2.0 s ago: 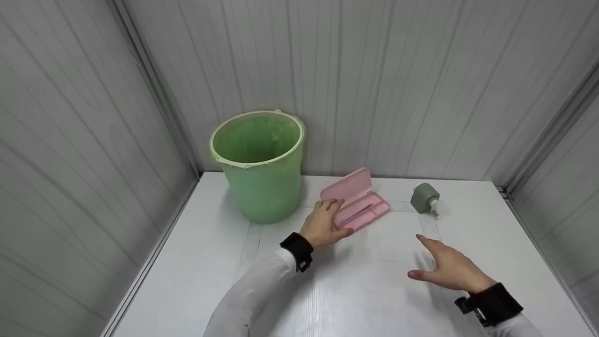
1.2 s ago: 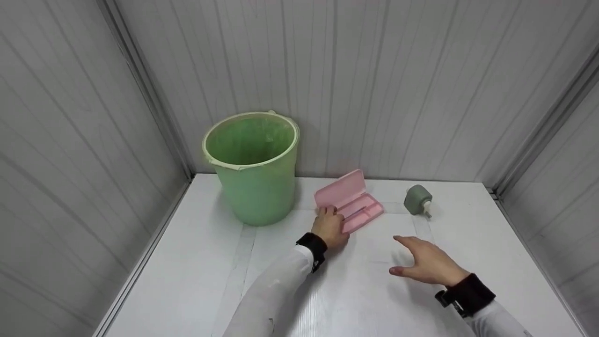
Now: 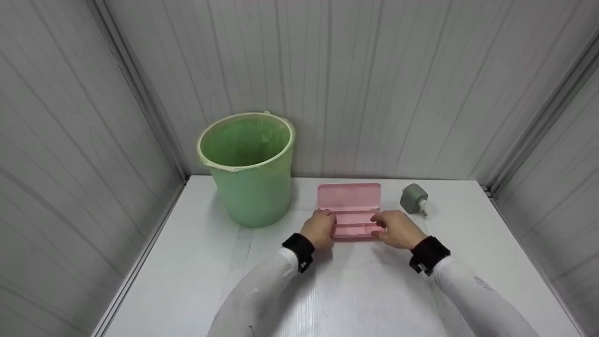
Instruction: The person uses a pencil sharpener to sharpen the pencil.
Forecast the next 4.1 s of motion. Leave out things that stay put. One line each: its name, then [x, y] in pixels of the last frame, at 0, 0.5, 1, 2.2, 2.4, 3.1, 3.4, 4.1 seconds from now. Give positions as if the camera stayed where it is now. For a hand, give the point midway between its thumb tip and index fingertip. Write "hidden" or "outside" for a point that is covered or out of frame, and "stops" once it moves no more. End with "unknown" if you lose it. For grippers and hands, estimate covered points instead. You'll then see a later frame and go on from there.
pink pencil case: [350, 212] [346, 226] [337, 240] [338, 256] stops
blue pencil: [352, 225] [344, 241] [331, 256] [330, 268] [332, 264] [334, 257] [332, 252] [329, 253]
left hand: [327, 233] [318, 246] [305, 261] [311, 270] [314, 267] [321, 260] stops
right hand: [369, 227] [358, 238] [346, 262] [339, 268] [340, 264] [337, 258] [339, 249] [379, 191]

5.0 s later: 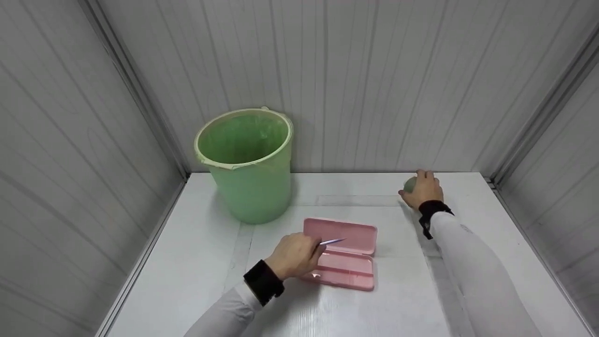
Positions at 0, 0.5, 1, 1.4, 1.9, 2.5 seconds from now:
gray-green crank pencil sharpener: [413, 186] [412, 187] [412, 187] [410, 189] [403, 183] [398, 198]
right hand: [406, 180] [406, 181] [409, 183] [407, 184] [397, 179] [390, 194]

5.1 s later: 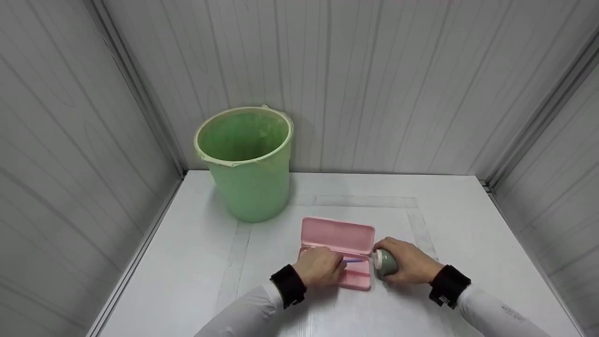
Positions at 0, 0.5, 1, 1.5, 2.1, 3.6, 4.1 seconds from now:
blue pencil: [350, 261] [356, 258] [359, 258] [365, 259] stops
left hand: [335, 263] [344, 262] [345, 262] [354, 262] [355, 266] [361, 265] [361, 265]

